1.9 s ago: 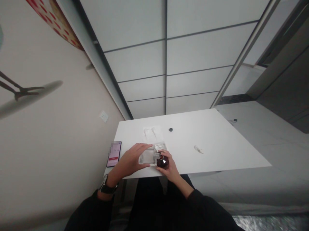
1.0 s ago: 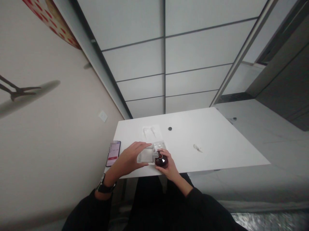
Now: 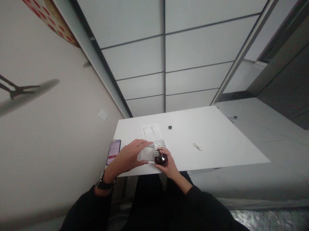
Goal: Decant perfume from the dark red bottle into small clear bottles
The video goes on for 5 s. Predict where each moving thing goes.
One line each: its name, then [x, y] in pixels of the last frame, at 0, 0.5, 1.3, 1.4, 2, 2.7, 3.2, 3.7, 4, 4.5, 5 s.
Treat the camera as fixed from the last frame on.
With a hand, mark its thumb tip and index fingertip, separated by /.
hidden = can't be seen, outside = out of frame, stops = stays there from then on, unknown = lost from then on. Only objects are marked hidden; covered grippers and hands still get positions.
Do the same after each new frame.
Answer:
clear square bottle: [147, 153] [148, 153] [148, 153] [148, 153] [149, 153] [150, 154] [151, 154] [152, 153] stops

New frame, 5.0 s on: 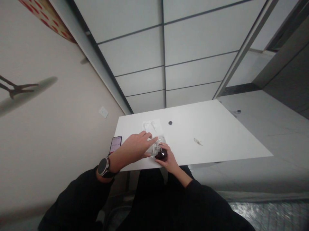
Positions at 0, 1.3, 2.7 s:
left hand: [147, 155]/[156, 139] [149, 155]/[157, 139] [153, 151]/[156, 144]

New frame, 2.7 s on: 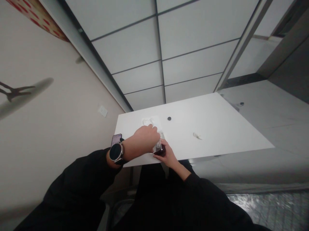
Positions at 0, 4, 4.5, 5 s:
left hand: [151, 147]/[154, 140] [163, 143]/[162, 146] unknown

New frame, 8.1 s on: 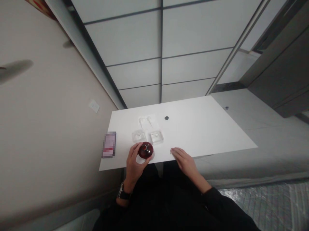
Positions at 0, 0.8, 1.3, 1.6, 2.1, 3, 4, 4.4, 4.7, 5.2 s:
dark red round bottle: [145, 151] [152, 153] [160, 150] [162, 148] stops
clear square bottle: [156, 137] [157, 137] [173, 139] [174, 139] [171, 138] [172, 139] [169, 140] stops
small crumpled white tissue: [172, 152] [190, 142] stops
left hand: [150, 154]/[143, 143] [156, 158]/[146, 146] [163, 157]/[154, 141] [165, 157]/[157, 142] stops
right hand: [176, 156]/[169, 151] [157, 143]/[158, 128] [173, 145]/[173, 130] [176, 146]/[177, 131] [174, 145]/[175, 130] [174, 146]/[171, 131] [172, 146]/[165, 132] stops

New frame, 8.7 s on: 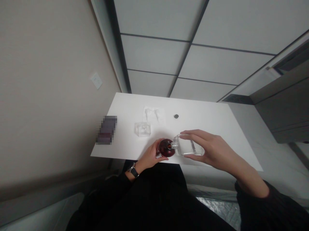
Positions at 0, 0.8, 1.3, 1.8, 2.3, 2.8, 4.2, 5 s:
clear square bottle: [187, 146] [188, 146] [187, 145] [187, 145] [186, 145] [185, 146] [182, 147] [181, 148]
right hand: [185, 152]/[179, 138] [185, 152]/[179, 139] [185, 152]/[179, 139] [185, 152]/[178, 139] [185, 152]/[177, 139] [185, 151]/[176, 139] [183, 150]/[172, 136] [183, 151]/[172, 136]

